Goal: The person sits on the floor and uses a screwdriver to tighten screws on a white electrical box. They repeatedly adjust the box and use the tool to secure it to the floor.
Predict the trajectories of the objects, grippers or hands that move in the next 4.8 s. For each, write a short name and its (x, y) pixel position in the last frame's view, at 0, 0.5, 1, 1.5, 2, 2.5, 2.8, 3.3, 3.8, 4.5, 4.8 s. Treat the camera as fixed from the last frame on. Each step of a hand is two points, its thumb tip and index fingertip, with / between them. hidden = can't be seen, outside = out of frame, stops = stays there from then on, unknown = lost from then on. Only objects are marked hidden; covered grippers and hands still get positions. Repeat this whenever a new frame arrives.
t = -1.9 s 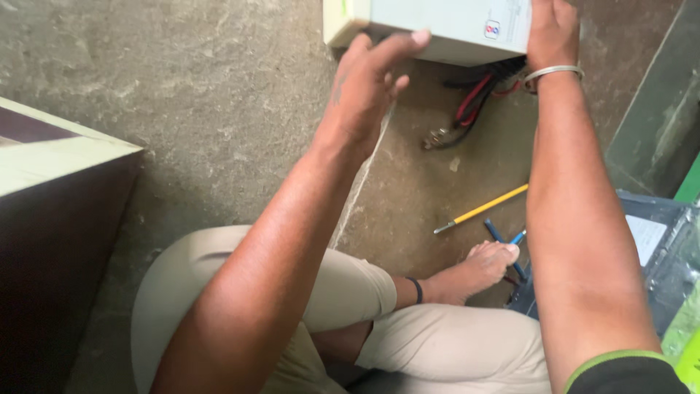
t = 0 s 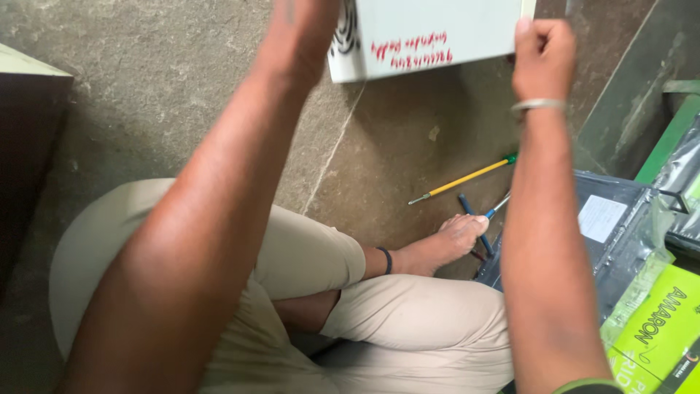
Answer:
white electrical box: (432, 33) (423, 39) (416, 24) (413, 18) hidden hidden hidden hidden hidden hidden hidden
long yellow screwdriver with green handle: (481, 172) (481, 172) (474, 183) (404, 131) (371, 145) (378, 149) (379, 141) (374, 137) (369, 143) (366, 138) (373, 143)
left hand: outside outside/(367, 1) outside (332, 28)/(342, 35) (342, 33)/(348, 42) (357, 42)/(360, 53) (368, 47)/(369, 58) (366, 47)/(363, 63) (374, 90)/(354, 89) (362, 81)/(353, 73) (367, 88)/(362, 83)
right hand: (522, 19)/(531, 30) (453, 65)/(430, 59) (477, 193)/(479, 173) (409, 146)/(408, 137) (371, 150)/(365, 145) (377, 153)/(371, 149) (378, 148)/(370, 141) (375, 145)/(367, 140) (372, 153)/(359, 142) (365, 204)/(361, 195) (382, 170)/(371, 192)

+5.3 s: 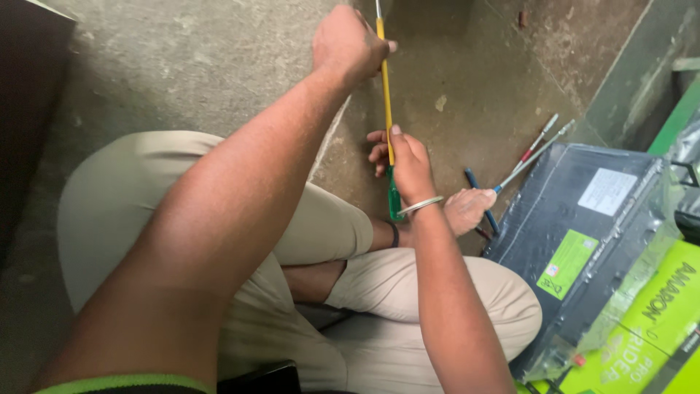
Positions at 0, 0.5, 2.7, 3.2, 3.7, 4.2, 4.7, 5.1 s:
right hand: (392, 127)/(373, 140) (384, 147)/(371, 173) (386, 139)/(376, 181) (383, 143)/(376, 182) (391, 141)/(374, 163) (382, 141)/(370, 155) (374, 165)/(378, 149) (379, 167)/(390, 156)

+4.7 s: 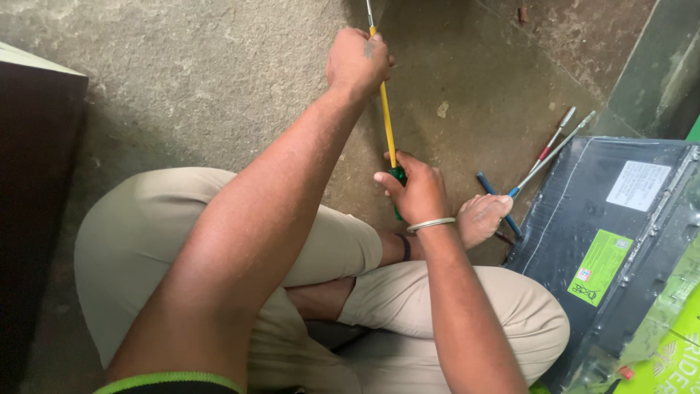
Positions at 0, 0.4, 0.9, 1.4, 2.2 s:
left hand: (377, 36)/(377, 46) (385, 38)/(376, 54) (388, 32)/(372, 47) (385, 31)/(368, 33) (379, 31)/(385, 44)
right hand: (379, 179)/(383, 163) (384, 181)/(395, 169) (384, 152)/(385, 157) (380, 150)/(383, 149) (385, 144)/(379, 151)

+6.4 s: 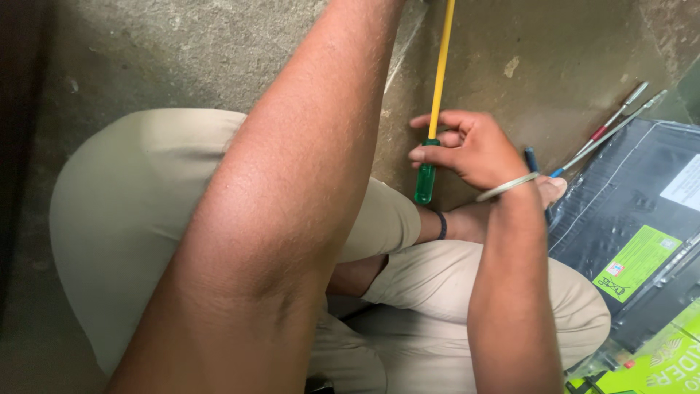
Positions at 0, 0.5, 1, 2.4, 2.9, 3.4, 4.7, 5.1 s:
long yellow screwdriver with green handle: (441, 71) (441, 68) (447, 66) (424, 116) (493, 71) (462, 124) (484, 103) (487, 101)
right hand: (413, 155)/(415, 133) (431, 112)/(416, 125) (432, 112)/(438, 113) (428, 155)/(434, 148) (468, 117)/(468, 110) (444, 131)/(488, 88) (662, 334)/(662, 335) outside

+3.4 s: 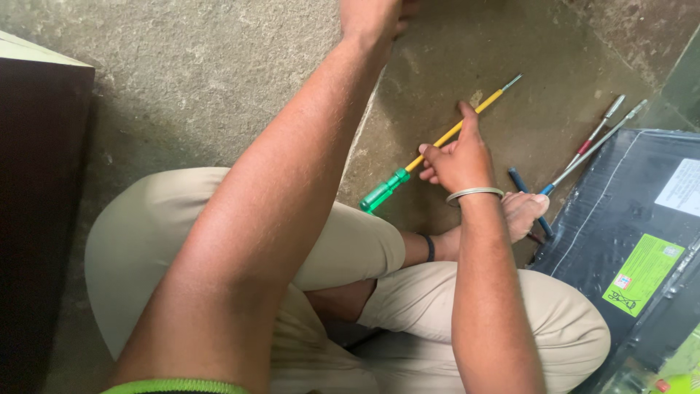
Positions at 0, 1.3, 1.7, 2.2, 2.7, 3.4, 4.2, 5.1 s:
long yellow screwdriver with green handle: (443, 140) (461, 119) (460, 118) outside (375, 26) (427, 103) (425, 109) (426, 98)
right hand: (426, 148)/(462, 106) outside outside unknown

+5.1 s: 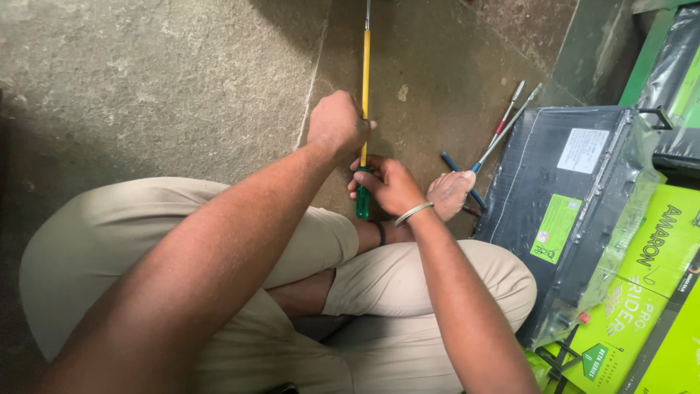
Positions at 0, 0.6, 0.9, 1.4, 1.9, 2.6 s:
left hand: (374, 126)/(355, 120) (381, 123)/(364, 121) (379, 119)/(363, 119) (379, 115)/(364, 115) (376, 113)/(366, 116) (380, 94)/(367, 105)
right hand: (356, 174)/(351, 169) (382, 133)/(370, 161) (371, 135)/(360, 154) (371, 136)/(362, 150) (363, 180)/(364, 153) (365, 147)/(359, 148)

